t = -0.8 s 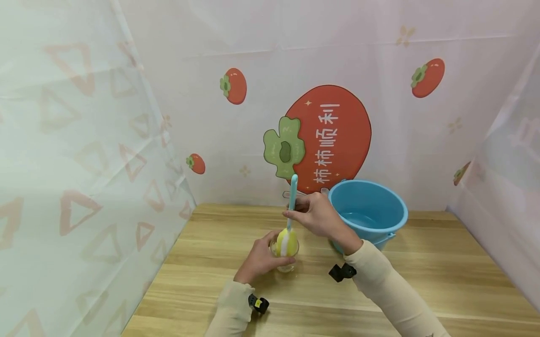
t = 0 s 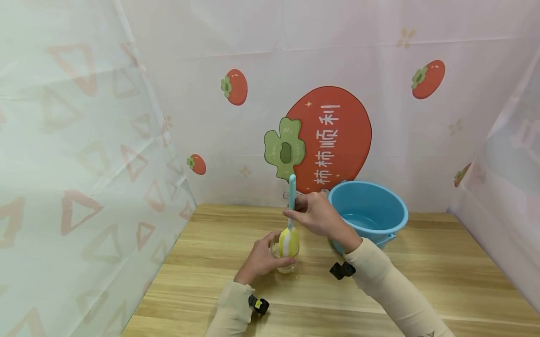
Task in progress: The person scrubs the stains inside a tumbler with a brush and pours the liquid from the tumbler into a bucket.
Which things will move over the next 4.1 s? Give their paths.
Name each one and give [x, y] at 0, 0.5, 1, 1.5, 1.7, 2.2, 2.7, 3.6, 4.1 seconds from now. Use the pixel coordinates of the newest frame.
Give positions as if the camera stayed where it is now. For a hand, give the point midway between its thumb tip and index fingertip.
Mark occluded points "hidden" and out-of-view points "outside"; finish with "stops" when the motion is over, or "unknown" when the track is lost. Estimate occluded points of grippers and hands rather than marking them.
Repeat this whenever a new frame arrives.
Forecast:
yellow sponge brush with teal handle: [290, 220] [287, 229] [289, 220] [281, 223] [286, 223] [280, 223] [287, 223] [289, 222] [282, 219]
right hand: [280, 216] [278, 225] [278, 214] [270, 220] [274, 218] [270, 219] [276, 219] [277, 218] [272, 214]

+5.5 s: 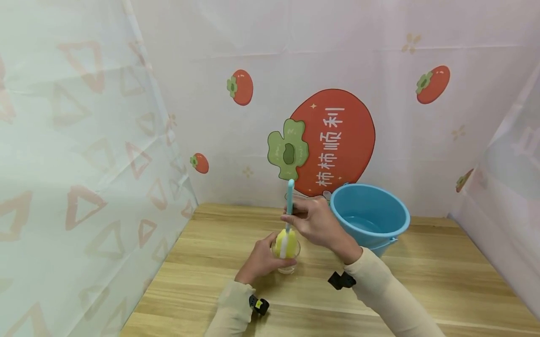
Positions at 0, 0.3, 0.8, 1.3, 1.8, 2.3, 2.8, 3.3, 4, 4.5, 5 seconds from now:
yellow sponge brush with teal handle: [289, 223] [292, 220] [280, 221] [292, 219] [282, 216] [282, 222] [292, 216] [280, 221] [286, 218] [278, 229] [290, 217]
right hand: [277, 220] [282, 215] [272, 218] [281, 214] [272, 211] [271, 219] [281, 210] [270, 218] [277, 214] [268, 229] [279, 211]

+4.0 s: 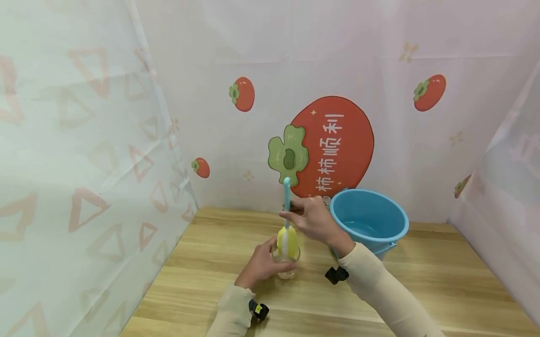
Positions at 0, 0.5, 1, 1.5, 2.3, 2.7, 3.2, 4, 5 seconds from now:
yellow sponge brush with teal handle: [287, 222] [279, 232] [290, 220] [281, 222] [291, 210] [300, 209] [309, 256] [313, 286] [312, 287]
right hand: [277, 217] [269, 233] [280, 214] [271, 217] [281, 208] [292, 217] [305, 262] [307, 303] [320, 271]

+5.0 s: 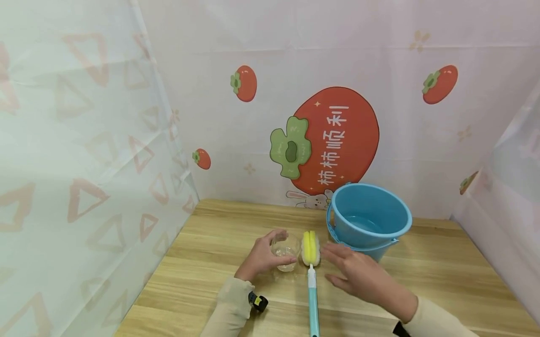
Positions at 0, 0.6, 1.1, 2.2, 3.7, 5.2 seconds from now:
clear glass tumbler: [285, 254] [286, 254] [285, 253] [286, 253] [293, 232] [329, 178]
left hand: [288, 246] [288, 247] [287, 247] [288, 248] [297, 226] [330, 175]
right hand: [320, 266] [369, 205] [386, 202] [389, 205] stops

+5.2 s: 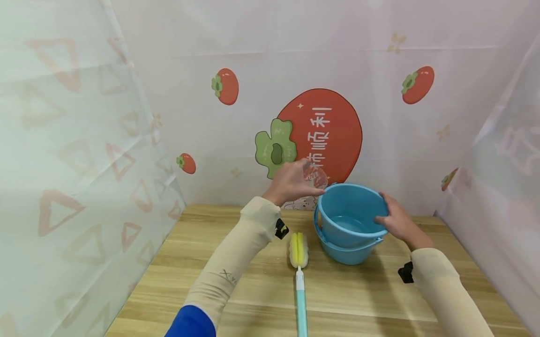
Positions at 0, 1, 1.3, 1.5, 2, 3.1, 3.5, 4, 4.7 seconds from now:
clear glass tumbler: [314, 180] [326, 185] [327, 187] [327, 187] [325, 186] [322, 178] [327, 174] [329, 179] [331, 172]
left hand: [315, 177] [328, 187] [329, 190] [330, 191] [329, 189] [340, 182] [349, 182] [351, 189] [335, 170]

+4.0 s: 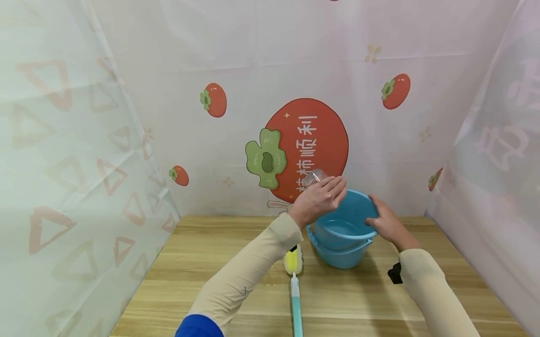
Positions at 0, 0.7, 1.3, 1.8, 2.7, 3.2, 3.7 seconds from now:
clear glass tumbler: [317, 183] [318, 176] [289, 182] [275, 212] [270, 249] [271, 258] [271, 260]
left hand: [338, 192] [322, 174] [289, 176] [275, 207] [270, 241] [270, 249] [270, 251]

